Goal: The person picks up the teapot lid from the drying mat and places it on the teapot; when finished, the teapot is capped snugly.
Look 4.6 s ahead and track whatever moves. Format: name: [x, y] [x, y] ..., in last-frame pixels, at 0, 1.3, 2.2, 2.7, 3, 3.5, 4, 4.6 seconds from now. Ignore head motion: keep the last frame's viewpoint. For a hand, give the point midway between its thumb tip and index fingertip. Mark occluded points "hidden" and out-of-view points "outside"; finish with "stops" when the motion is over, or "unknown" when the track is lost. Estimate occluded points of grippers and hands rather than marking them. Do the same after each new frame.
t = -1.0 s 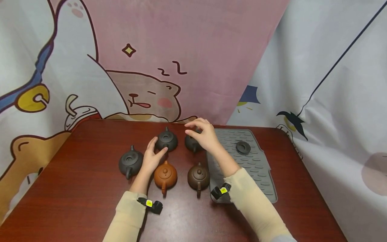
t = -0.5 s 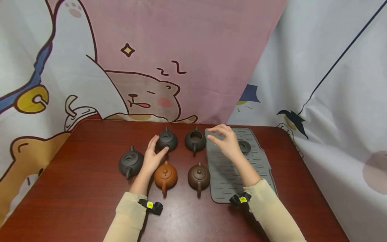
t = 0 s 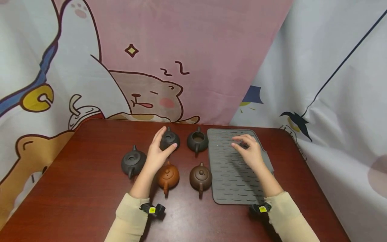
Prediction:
dark gray round teapot lid: [244, 146] [246, 148] [246, 148] [246, 148] [246, 143] [238, 137] [223, 132] [207, 132]
left hand: [175, 135] [199, 137] [197, 142] stops
right hand: [236, 142] [254, 147] [253, 148] [254, 147] [253, 143] [245, 136] [230, 131] [213, 131]

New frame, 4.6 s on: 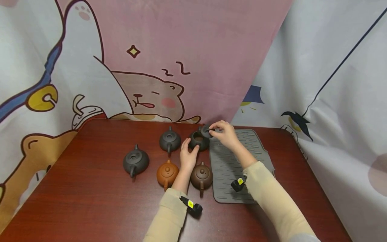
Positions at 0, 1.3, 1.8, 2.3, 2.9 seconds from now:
dark gray round teapot lid: [207, 132] [199, 136] stops
left hand: [198, 141] [198, 141] [198, 141] [198, 136] [194, 132]
right hand: [214, 130] [205, 133] [205, 133] [212, 130] [231, 129]

